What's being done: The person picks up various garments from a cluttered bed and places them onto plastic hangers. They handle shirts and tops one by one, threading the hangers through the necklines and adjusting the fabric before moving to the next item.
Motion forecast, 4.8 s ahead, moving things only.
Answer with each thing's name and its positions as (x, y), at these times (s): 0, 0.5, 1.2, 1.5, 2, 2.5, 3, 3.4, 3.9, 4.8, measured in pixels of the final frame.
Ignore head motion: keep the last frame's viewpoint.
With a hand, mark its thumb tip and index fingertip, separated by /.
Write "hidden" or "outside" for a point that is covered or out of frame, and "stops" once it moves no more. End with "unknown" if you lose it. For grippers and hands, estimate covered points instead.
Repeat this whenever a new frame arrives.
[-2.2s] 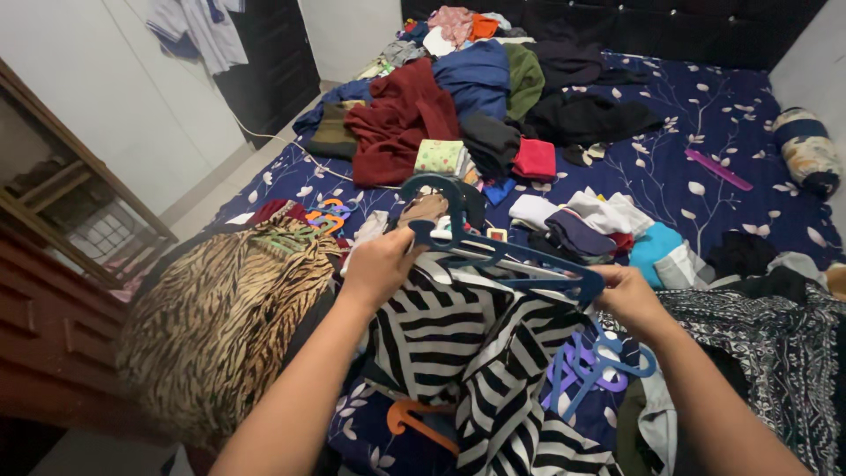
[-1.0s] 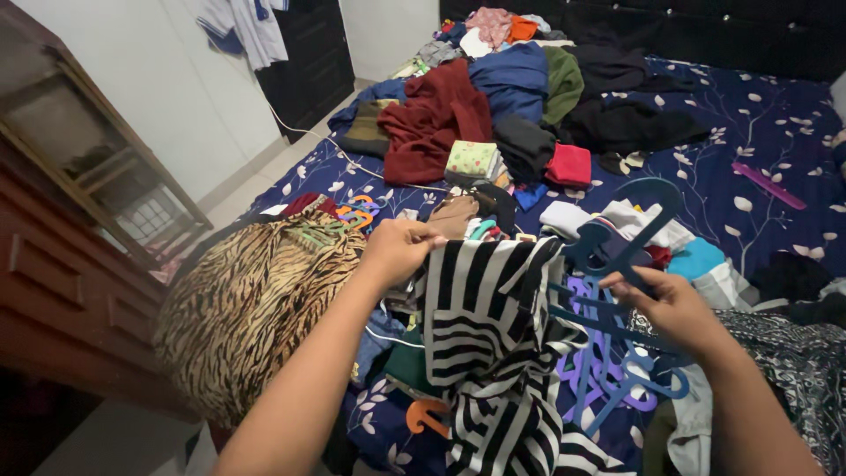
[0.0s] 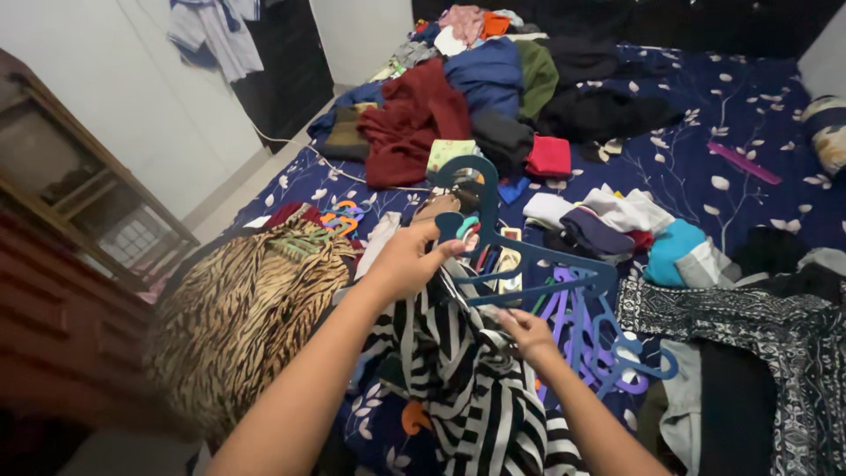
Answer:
black and white striped shirt: (469, 377) (493, 380) (507, 375) (516, 368) (531, 316) (373, 346) outside outside (108, 353) (263, 283)
blue plastic hanger: (502, 258) (487, 271) (495, 252) (495, 231) (575, 175) (350, 145) outside outside (35, 229) (335, 236)
left hand: (460, 247)/(436, 253) (431, 276)/(427, 276) (478, 271)/(457, 274) (474, 232)/(456, 229) (364, 223)/(364, 212) (1, 321)/outside outside outside outside (285, 236)/(279, 228)
right hand: (508, 311)/(509, 317) (585, 277)/(572, 281) (513, 273)/(527, 278) (523, 246)/(524, 216) (605, 174)/(590, 170) (412, 110)/(403, 111) outside outside (69, 227)/(84, 237) (346, 245)/(370, 231)

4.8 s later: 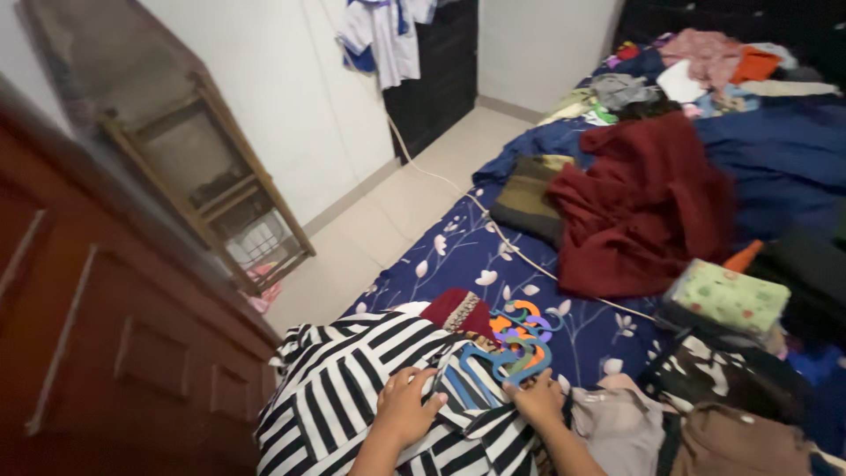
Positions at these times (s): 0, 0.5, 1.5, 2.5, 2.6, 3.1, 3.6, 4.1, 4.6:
black and white striped shirt: (383, 403) (390, 451) stops
left hand: (444, 397)/(434, 371) outside/(555, 449) outside outside outside outside outside outside outside
right hand: (504, 383)/(539, 366) outside unknown

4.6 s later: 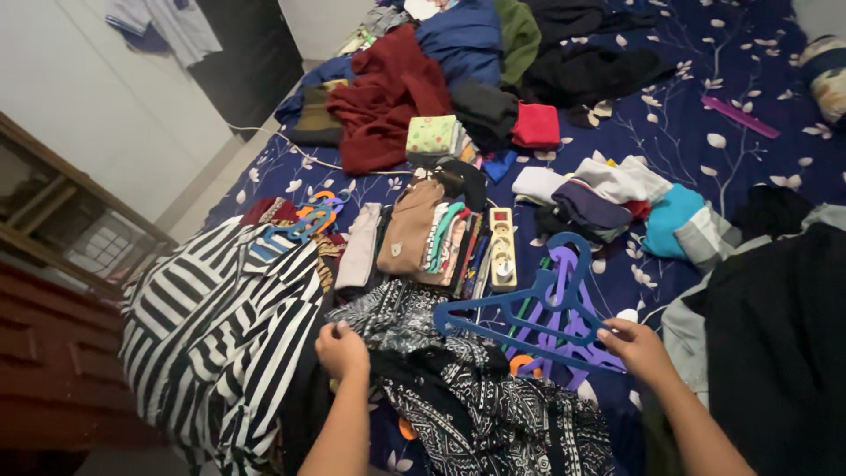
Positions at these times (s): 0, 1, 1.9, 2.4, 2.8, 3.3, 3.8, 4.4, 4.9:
black and white patterned shirt: (463, 390) (469, 408) (458, 389) (433, 381) (441, 382) (462, 394) (458, 399) (465, 403) (469, 408)
blue plastic hanger: (535, 315) (520, 311) (485, 275) (492, 256) (478, 272) (467, 304) (454, 313) (475, 320) (474, 328)
left hand: (343, 320)/(334, 322) (473, 311)/(490, 284) (431, 267)/(401, 242) (403, 268)/(396, 255) (395, 282)/(388, 271) (395, 324)/(392, 311) (374, 338)/(372, 324) (398, 308)/(392, 295) (434, 335)/(409, 332)
right hand: (599, 334)/(599, 327) (548, 315)/(545, 312) (534, 280)/(526, 277) (432, 315)/(460, 293) (502, 317)/(495, 300) (565, 311)/(572, 287) (569, 303)/(569, 267) (542, 288)/(556, 309) (537, 291)/(549, 298)

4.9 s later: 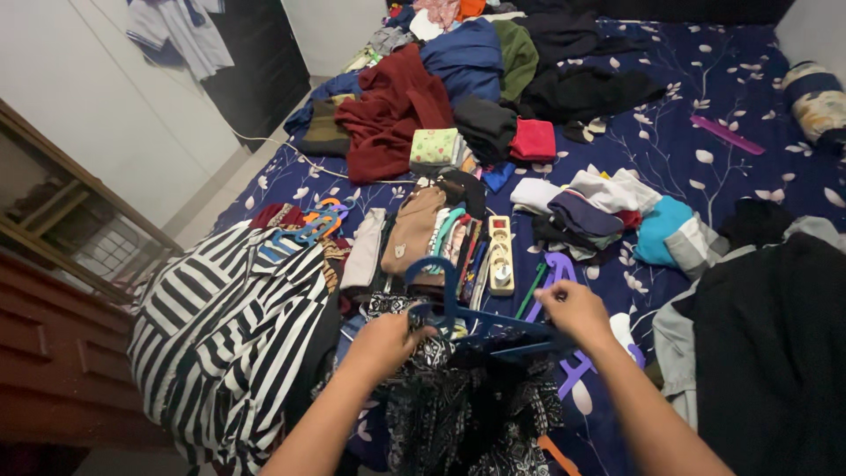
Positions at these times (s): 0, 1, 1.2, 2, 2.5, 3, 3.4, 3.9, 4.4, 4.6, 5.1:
black and white patterned shirt: (469, 403) (466, 395) (466, 391) (453, 389) (446, 377) (463, 370) (400, 358) (90, 390) (264, 309) (258, 304) (276, 271)
blue plastic hanger: (476, 324) (453, 318) (446, 315) (465, 300) (447, 274) (450, 274) (304, 282) outside (301, 220) (311, 238) (311, 238)
left hand: (437, 331)/(413, 329) (410, 335)/(393, 346) (402, 329)/(391, 340) (423, 315)/(418, 305) (425, 296)/(421, 291) (338, 320)/(338, 285) (179, 325)/(195, 315) outside (226, 236)/(216, 222) (282, 279)/(273, 264) (435, 214)/(439, 194)
right hand: (536, 293)/(547, 300) (556, 309)/(550, 285) (552, 311)/(545, 288) (550, 302)/(526, 281) (498, 276)/(497, 229) (480, 269)/(477, 264) (336, 260)/(344, 240) outside (309, 228)/(317, 229) (331, 260)/(339, 240) (460, 237)/(460, 225)

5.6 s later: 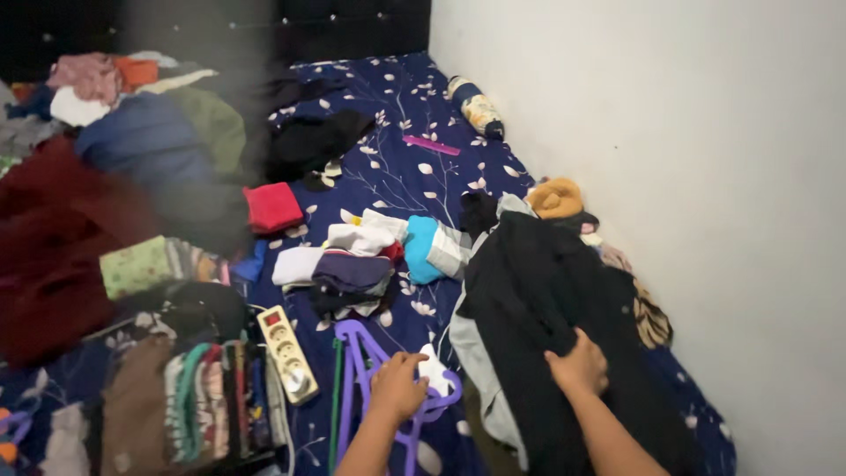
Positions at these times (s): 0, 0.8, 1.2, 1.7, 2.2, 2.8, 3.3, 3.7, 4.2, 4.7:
black button-up shirt: (562, 337) (553, 311) (553, 308) (523, 325) (490, 354) (479, 391) (480, 314) (453, 305) (467, 285) (479, 314)
purple plastic hanger: (390, 390) (393, 397) (390, 391) (385, 384) (349, 392) (373, 302) (547, 266) (554, 289) (484, 276) (477, 268)
left hand: (426, 382)/(424, 359) (386, 427)/(365, 391) (403, 452)/(411, 409) (430, 429)/(396, 379) (348, 396)/(340, 358) (362, 294)/(372, 271) (435, 272)/(408, 270) (451, 282)/(414, 289) (422, 247)/(427, 245) (447, 292)/(425, 263)
right hand: (547, 355)/(580, 330) (555, 318)/(583, 310) (576, 302)/(579, 307) (483, 335)/(489, 331) (462, 341)/(467, 347) (406, 337)/(439, 283) (565, 268)/(557, 269) (579, 285)/(573, 278) (512, 272)/(506, 271) (505, 248)/(496, 249)

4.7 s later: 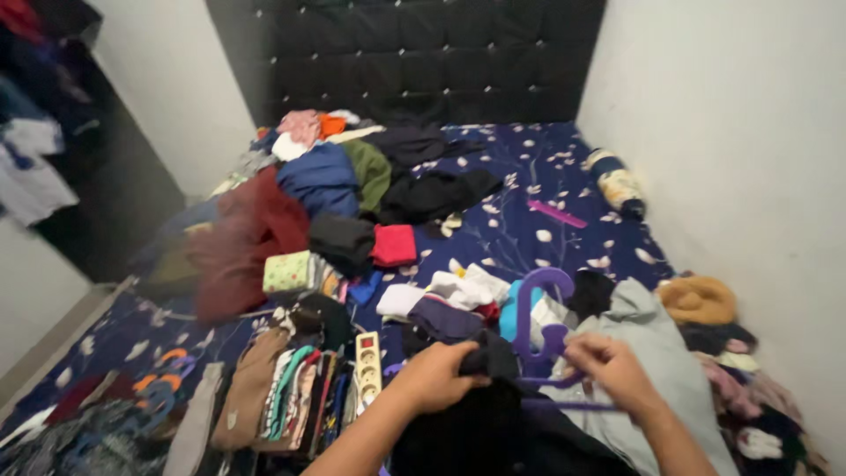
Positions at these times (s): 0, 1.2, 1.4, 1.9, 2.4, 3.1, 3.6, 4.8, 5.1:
black button-up shirt: (489, 423) outside hidden hidden hidden hidden outside outside outside
purple plastic hanger: (542, 364) (247, 475) outside outside hidden hidden outside (13, 450) (13, 450)
left hand: (484, 384)/(474, 346) outside/(129, 434) outside/(69, 448) outside unknown
right hand: (573, 353)/(564, 350) outside/(590, 463) outside outside unknown

